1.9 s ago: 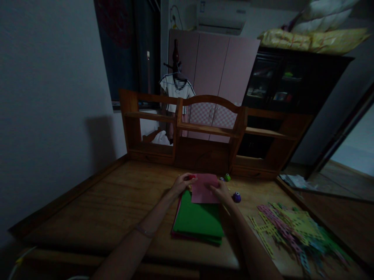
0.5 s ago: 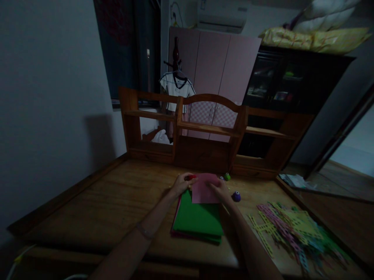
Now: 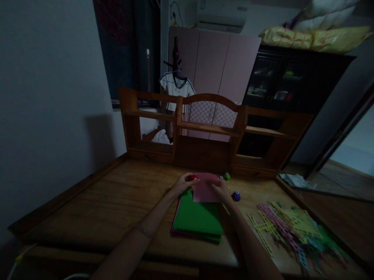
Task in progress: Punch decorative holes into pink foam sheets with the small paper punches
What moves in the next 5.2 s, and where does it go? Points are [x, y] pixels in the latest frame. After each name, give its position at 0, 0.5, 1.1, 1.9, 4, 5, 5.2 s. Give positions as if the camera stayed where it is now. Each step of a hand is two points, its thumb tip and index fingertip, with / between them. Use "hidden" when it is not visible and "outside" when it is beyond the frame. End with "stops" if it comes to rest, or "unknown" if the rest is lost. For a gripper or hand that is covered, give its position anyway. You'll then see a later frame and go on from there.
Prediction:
pink foam sheet: [206, 187] [207, 185] [206, 185] [206, 187] [207, 183] [211, 179] [211, 179]
red paper punch: [192, 177] [190, 177] [184, 176] [189, 176] hidden [187, 171] [189, 171]
left hand: [199, 180]/[198, 178] [195, 174]/[195, 177] [185, 170]/[185, 177] [196, 176]/[195, 175] unknown
right hand: [209, 183]/[206, 182] [212, 181]/[210, 180] [210, 180]/[209, 181] [208, 180]/[208, 185] [211, 179]/[210, 182] [215, 176]/[213, 178] [215, 176]/[214, 177]

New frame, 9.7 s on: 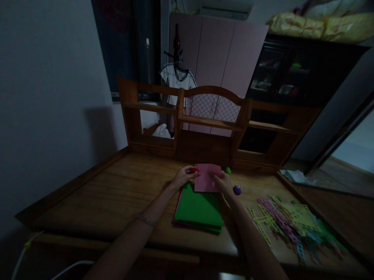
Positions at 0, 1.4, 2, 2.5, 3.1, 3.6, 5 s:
red paper punch: [195, 170] [193, 170] [193, 171] [192, 171] [190, 171] [193, 169] [182, 167]
left hand: [200, 175]/[198, 170] [199, 174]/[198, 170] [199, 174]/[197, 171] [200, 174]/[198, 173] [198, 172]/[196, 172] [199, 173]/[197, 168] [179, 161]/[185, 168]

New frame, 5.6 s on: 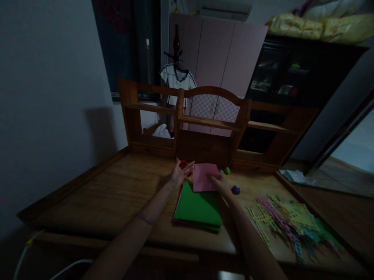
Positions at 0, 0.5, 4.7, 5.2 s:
pink foam sheet: [206, 177] [205, 177] hidden [228, 166]
red paper punch: [183, 164] [182, 164] [179, 172] [179, 172]
left hand: [178, 158]/[187, 161] [177, 159]/[185, 164] [200, 165]/[200, 166] [195, 163]/[197, 167]

